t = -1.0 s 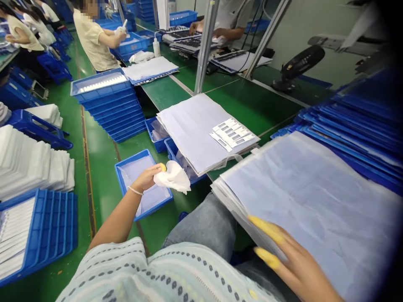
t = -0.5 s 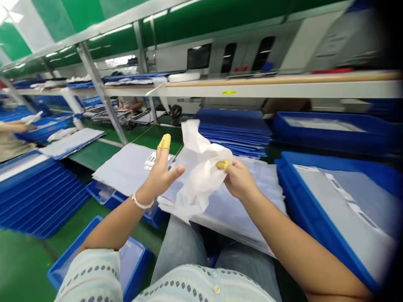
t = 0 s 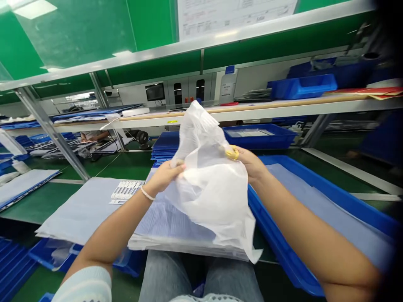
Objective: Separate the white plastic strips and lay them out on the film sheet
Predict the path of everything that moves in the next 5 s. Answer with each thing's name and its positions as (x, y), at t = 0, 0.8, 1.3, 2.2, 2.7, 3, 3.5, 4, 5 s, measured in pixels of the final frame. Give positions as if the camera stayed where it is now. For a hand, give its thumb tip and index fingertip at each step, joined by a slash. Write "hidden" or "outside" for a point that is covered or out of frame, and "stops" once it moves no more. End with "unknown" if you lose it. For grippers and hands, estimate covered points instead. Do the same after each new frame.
white film sheet: (211, 180) (191, 171) (214, 163) (191, 200) (191, 204) (189, 204) (190, 202) (192, 205) (195, 200)
left hand: (187, 165)/(187, 166) (139, 154)/(136, 150) (148, 144)/(152, 138) (133, 224)/(144, 213) (150, 192)/(150, 185) (158, 185)/(155, 181) (152, 182)/(149, 178) (165, 190)/(162, 181) (176, 216)/(175, 200)
right hand: (225, 152)/(223, 151) (232, 147)/(237, 146) (230, 132)/(226, 124) (245, 221)/(232, 216) (232, 182)/(227, 178) (217, 184)/(222, 185) (227, 181)/(229, 181) (209, 175)/(212, 168) (197, 252)/(191, 226)

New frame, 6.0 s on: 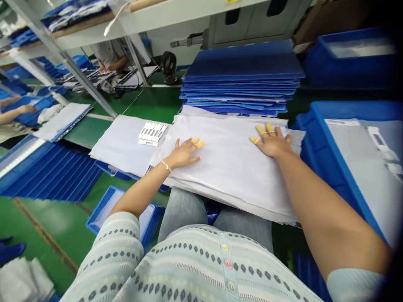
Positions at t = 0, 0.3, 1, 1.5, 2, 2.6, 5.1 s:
white film sheet: (230, 161) (225, 157) (211, 152) stops
left hand: (200, 156)/(202, 142) (195, 176)/(197, 161) (175, 203)/(179, 195) (188, 216)/(193, 214) (184, 212)/(190, 211) (184, 208)/(189, 210) unknown

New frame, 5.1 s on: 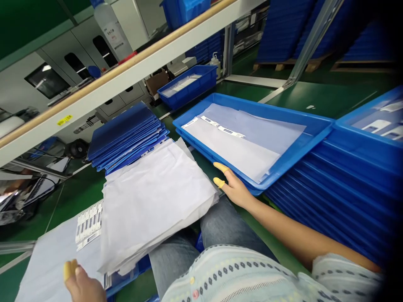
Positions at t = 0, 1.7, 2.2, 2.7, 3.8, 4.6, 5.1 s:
white slotted plastic strip: (190, 122) (190, 122) (190, 122) (190, 122) (189, 128) (147, 184) (134, 213)
white slotted plastic strip: (231, 133) (235, 134) hidden hidden (154, 203) (144, 207) (132, 221)
white slotted plastic strip: (210, 122) (210, 122) hidden hidden (156, 207) (150, 208) (137, 222)
right hand: (213, 178)/(211, 164) (224, 129)/(227, 128) unknown

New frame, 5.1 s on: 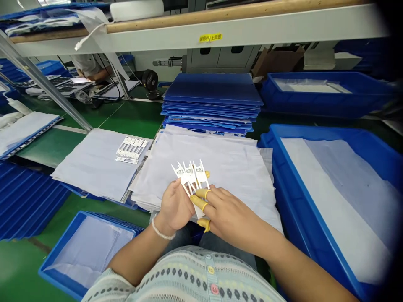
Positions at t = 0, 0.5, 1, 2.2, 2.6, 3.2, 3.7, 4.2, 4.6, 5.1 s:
white film sheet: (211, 172) (211, 172) (211, 172) (206, 177) (220, 176) (256, 179) (296, 183) stops
translucent wrinkled film sheet: hidden hidden hidden hidden (269, 184) (269, 184) (210, 189) (208, 179) stops
white slotted plastic strip: (203, 183) (198, 179) (214, 186) (185, 182) (171, 185) (177, 176) (178, 178) (180, 176) (177, 176) (177, 175)
white slotted plastic strip: (193, 186) (190, 185) (204, 188) (176, 183) (161, 188) (170, 178) (172, 181) (174, 179) (171, 177) (170, 178)
white slotted plastic strip: (185, 186) (182, 186) (191, 190) (166, 186) (151, 190) (162, 180) (164, 182) (167, 180) (164, 179) (164, 179)
left hand: (183, 176)/(201, 169) (180, 170)/(200, 167) (198, 186)/(210, 176) (171, 179)/(172, 166) (144, 182)/(159, 165) (165, 175)/(171, 165) (170, 177)/(173, 168) (173, 175)/(176, 167) (170, 174)/(174, 166) (167, 174)/(173, 167)
right hand: (205, 214)/(201, 211) (198, 219)/(195, 202) (218, 217)/(217, 199) (263, 159)/(252, 149) (200, 162)/(193, 165) unknown

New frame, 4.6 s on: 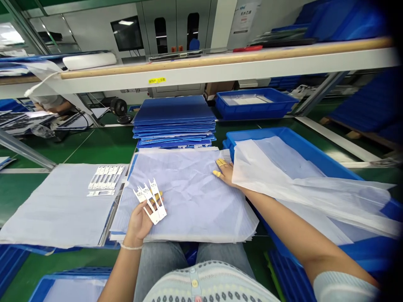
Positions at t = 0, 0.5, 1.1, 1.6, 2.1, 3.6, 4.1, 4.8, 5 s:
white slotted plastic strip: (157, 199) (157, 198) (155, 197) (155, 200) (174, 200) (158, 212) (150, 213) (142, 164) (141, 163)
white slotted plastic strip: (151, 202) (150, 203) (148, 202) (147, 205) (158, 208) (139, 218) (136, 220) (136, 164) (135, 164)
white slotted plastic strip: (145, 206) (145, 206) (144, 205) (143, 208) (152, 212) (138, 220) (131, 224) stops
left hand: (150, 199)/(153, 189) (147, 200)/(153, 191) (144, 198)/(152, 189) (142, 202)/(152, 190) (159, 210)/(171, 189) (145, 222)/(160, 197) (138, 224)/(150, 205) (131, 218)/(132, 208) (132, 219)/(132, 208)
right hand: (215, 171)/(216, 161) (212, 169)/(210, 161) (180, 196)/(176, 182) (174, 201)/(168, 183) (187, 231)/(178, 215) (195, 251)/(178, 223) (163, 245)/(159, 241) (140, 175)/(139, 170) (139, 177)/(138, 172)

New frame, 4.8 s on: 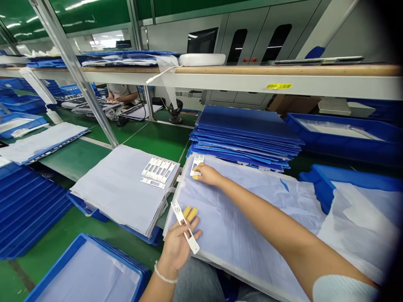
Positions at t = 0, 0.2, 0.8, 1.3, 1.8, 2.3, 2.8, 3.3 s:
white slotted plastic strip: (186, 227) (187, 229) (185, 228) (185, 227) (185, 222) (191, 218) (195, 187) (198, 185)
left hand: (190, 222)/(190, 211) (190, 225)/(189, 212) (189, 223)/(189, 217) (186, 219)/(189, 209) (169, 201)/(197, 197) (193, 212)/(193, 195) (196, 222)/(183, 198) (207, 240)/(205, 220)
right hand: (194, 177)/(193, 172) (192, 178)/(191, 173) (192, 181)/(191, 174) (191, 180)/(190, 173) (209, 252)/(201, 235) (203, 238)/(198, 228) (206, 199)/(204, 196) (212, 193)/(208, 190)

